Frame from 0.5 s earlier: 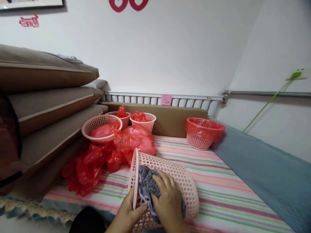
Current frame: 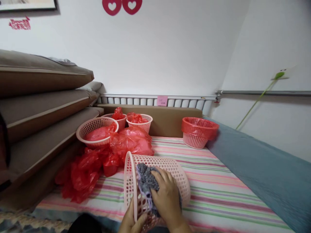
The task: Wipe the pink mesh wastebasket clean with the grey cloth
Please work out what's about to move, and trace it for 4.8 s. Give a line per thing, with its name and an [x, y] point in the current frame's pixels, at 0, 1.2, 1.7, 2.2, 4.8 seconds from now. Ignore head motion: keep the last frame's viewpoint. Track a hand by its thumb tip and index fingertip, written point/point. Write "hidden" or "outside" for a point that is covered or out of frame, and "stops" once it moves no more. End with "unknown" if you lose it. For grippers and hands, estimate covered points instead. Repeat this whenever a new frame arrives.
pink mesh wastebasket: [155, 189] [159, 198] [159, 197] [149, 189] [156, 195]
grey cloth: [152, 184] [155, 175] [156, 179] [151, 179] [149, 180]
left hand: [144, 210]/[144, 189] [147, 231]/[147, 197] [142, 215]/[150, 202] unknown
right hand: [157, 186]/[150, 172] [156, 173]/[151, 163] [157, 175]/[151, 160] [157, 179]/[151, 166] [154, 181]/[144, 166]

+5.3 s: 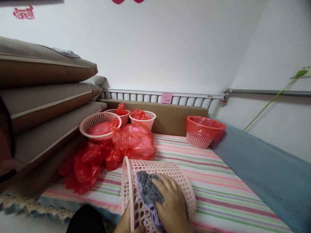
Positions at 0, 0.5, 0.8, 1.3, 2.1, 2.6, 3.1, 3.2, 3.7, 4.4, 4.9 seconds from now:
pink mesh wastebasket: [157, 195] [158, 196] [161, 194] [165, 189] [157, 183] [157, 180] [160, 188] [160, 189] [163, 193] [166, 187] [166, 189]
grey cloth: [153, 194] [149, 172] [153, 176] [158, 190] [156, 174] [159, 182] [157, 175] [158, 182] [160, 172] [165, 175] [165, 191]
right hand: [164, 200]/[151, 179] [152, 168]/[145, 157] [159, 176]/[152, 161] [167, 196]/[157, 177] [162, 176]/[156, 162] [165, 185]/[159, 170] [163, 178]/[155, 162] [166, 187]/[158, 170] [164, 172]/[158, 159] [171, 177]/[167, 163] [172, 197]/[167, 179]

